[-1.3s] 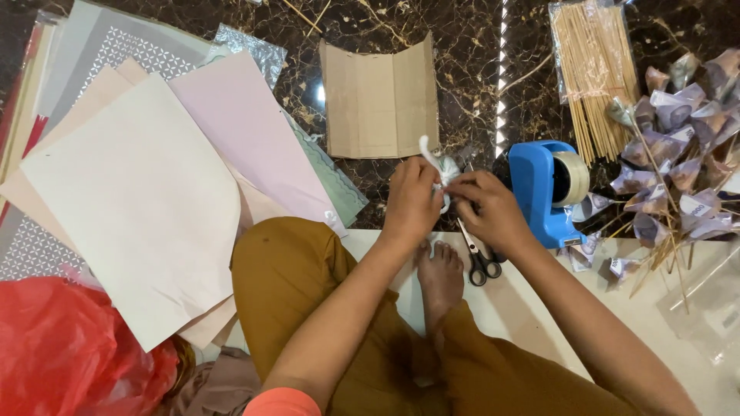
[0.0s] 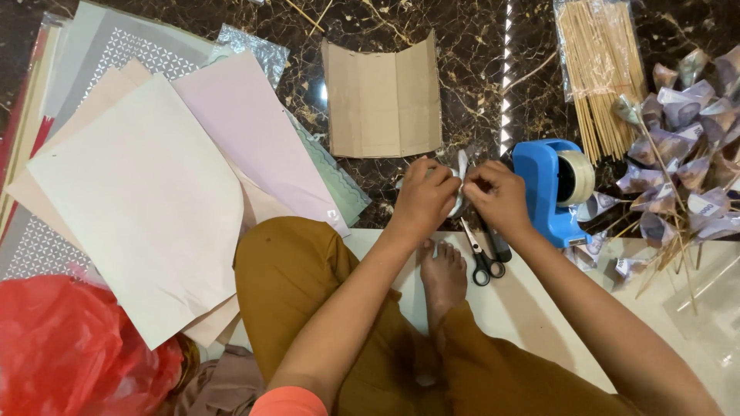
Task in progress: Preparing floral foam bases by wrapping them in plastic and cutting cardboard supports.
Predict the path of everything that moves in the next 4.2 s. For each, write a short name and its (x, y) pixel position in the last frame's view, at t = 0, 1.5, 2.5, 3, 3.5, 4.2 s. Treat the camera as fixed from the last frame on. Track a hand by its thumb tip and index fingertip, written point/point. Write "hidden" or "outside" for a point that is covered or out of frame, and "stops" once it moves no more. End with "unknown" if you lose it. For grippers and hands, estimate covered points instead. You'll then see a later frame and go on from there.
left hand: (452, 191)/(456, 186) (452, 187)/(457, 190) (444, 200)/(452, 202) (448, 197)/(456, 180) (448, 191)/(452, 185) (437, 173)/(436, 179)
right hand: (462, 187)/(468, 188) (469, 189)/(466, 185) (493, 161)/(487, 172) (470, 206)/(473, 196) (472, 189)/(476, 189) (485, 180)/(485, 166)

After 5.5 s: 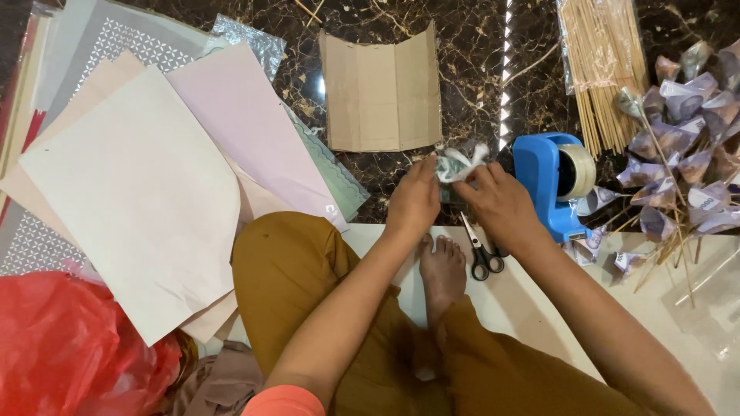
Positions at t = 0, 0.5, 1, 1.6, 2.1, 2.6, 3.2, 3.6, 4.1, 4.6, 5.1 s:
thin translucent plastic bag: (453, 170) (450, 164) (452, 169) (457, 181) (458, 181) (469, 190) (471, 183) (474, 187) (479, 182) (480, 175) (483, 182)
left hand: (433, 181)/(433, 156) (435, 176)/(434, 152) (441, 184)/(443, 150) (437, 175)/(446, 153) (447, 182)/(456, 163) (449, 178)/(455, 163) (471, 176)/(479, 172) (474, 173)/(473, 180) (498, 193)/(480, 189) (486, 191)/(485, 192) (493, 199)/(485, 193)
right hand: (471, 184)/(463, 188) (475, 181)/(457, 183) (481, 192)/(461, 191) (485, 202)/(485, 216) (456, 210)/(457, 194) (497, 185)/(498, 179) (491, 187)/(486, 177) (497, 185)/(497, 176) (504, 183)/(505, 171) (511, 185)/(503, 171) (527, 210)/(524, 210)

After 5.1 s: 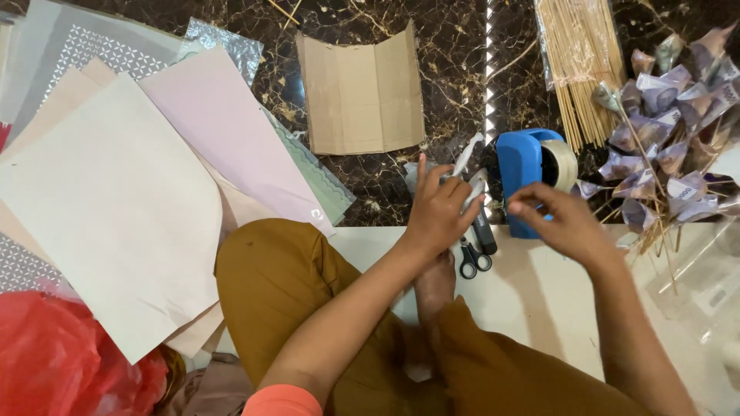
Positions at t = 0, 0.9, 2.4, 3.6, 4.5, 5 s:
thin translucent plastic bag: (468, 179) (457, 189) (445, 169) (461, 182) (453, 201) (450, 175)
green floral foam block: (451, 192) (451, 192) (435, 196) (473, 213) (534, 204) (539, 218)
left hand: (479, 197)/(471, 191) (445, 164)/(444, 164) (416, 187)/(439, 166) (426, 207)/(450, 157) (414, 211)/(424, 150) (425, 184)/(390, 151)
right hand: (513, 207)/(511, 206) (502, 277)/(504, 267) (451, 200)/(451, 187) (474, 252)/(496, 189) (535, 248)/(557, 195) (570, 243)/(558, 186)

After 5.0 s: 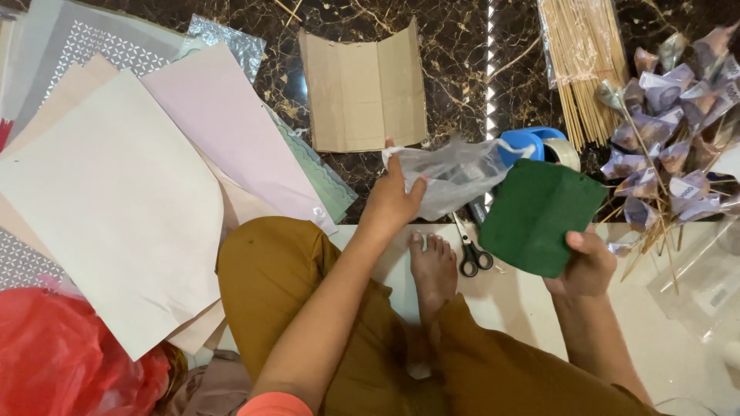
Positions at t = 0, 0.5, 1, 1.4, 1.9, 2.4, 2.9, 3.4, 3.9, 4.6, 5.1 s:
thin translucent plastic bag: (451, 173) (432, 171) (420, 155) (476, 135) stops
green floral foam block: (540, 216) (467, 213) (420, 198) (425, 186) (430, 176) (422, 162) (428, 175) (437, 185) (427, 171) stops
dark utility knife: (478, 210) (478, 210) (478, 210) (478, 210) (479, 204) (501, 167) (493, 170) (503, 130) (497, 203) (481, 205) (481, 209)
left hand: (426, 182)/(391, 149) (406, 179)/(396, 161) (389, 148)/(383, 142) (422, 212)/(407, 150) (422, 205)/(418, 150) (414, 191)/(415, 138) (425, 207)/(424, 150) (428, 213)/(431, 160) (417, 198)/(418, 147) (421, 199)/(412, 153) (422, 198)/(413, 153)
right hand: (571, 241)/(560, 183) (486, 222)/(488, 169) (421, 205)/(440, 168) (423, 196)/(439, 177) (476, 231)/(493, 210) (482, 190)/(483, 188) (472, 176)/(474, 174) (483, 153)/(484, 150) (495, 219)/(479, 230) (478, 226)/(475, 230) (477, 228)/(478, 229)

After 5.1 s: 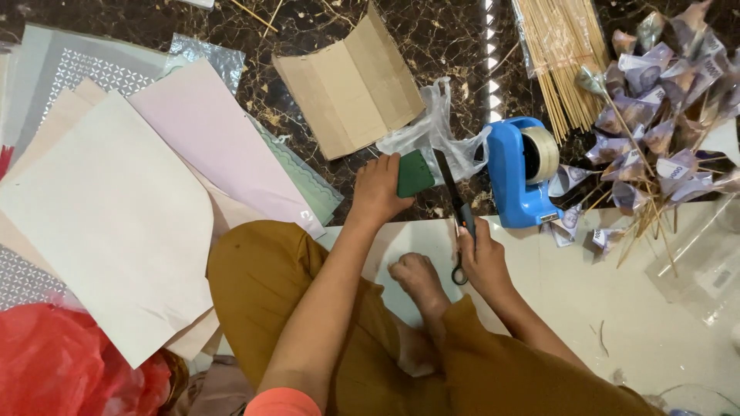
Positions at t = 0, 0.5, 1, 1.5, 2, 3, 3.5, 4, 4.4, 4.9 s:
dark utility knife: (461, 210) (447, 211) (442, 208) (442, 207) (440, 206) (438, 204) (437, 207) (436, 206) (437, 206) (440, 215)
right hand: (463, 229)/(465, 229) (454, 232)/(459, 198) (449, 231)/(450, 197) (447, 231)/(449, 196) (449, 230)/(449, 195) (446, 225)/(444, 190) (439, 223)/(446, 217) (437, 221)/(443, 218) (437, 223)/(444, 219) (439, 231)/(448, 228)

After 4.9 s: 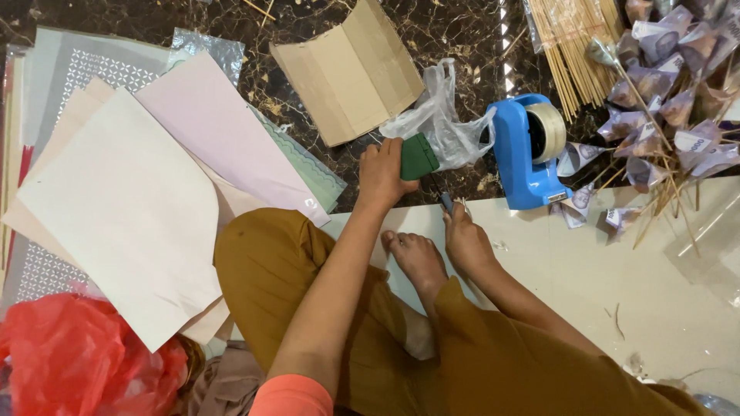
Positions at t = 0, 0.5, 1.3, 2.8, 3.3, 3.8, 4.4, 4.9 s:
green floral foam block: (415, 157) (416, 157) (413, 155) (440, 181) (439, 181) (437, 181) (416, 159) (418, 165)
dark utility knife: (446, 200) (448, 202) (452, 211) (464, 214) (460, 213) (461, 212) (480, 210) (464, 238)
left hand: (413, 185)/(400, 143) (414, 184)/(400, 143) (413, 181)/(398, 141) (439, 208)/(426, 167) (438, 206)/(425, 167) (436, 206)/(424, 167) (416, 194)/(411, 134) (422, 202)/(404, 134)
right hand: (446, 216)/(455, 213) (448, 219)/(457, 216) (456, 227)/(463, 225) (465, 228)/(470, 225) (464, 229)/(469, 223) (464, 225)/(470, 229) (475, 222)/(476, 228) (463, 227)/(458, 239)

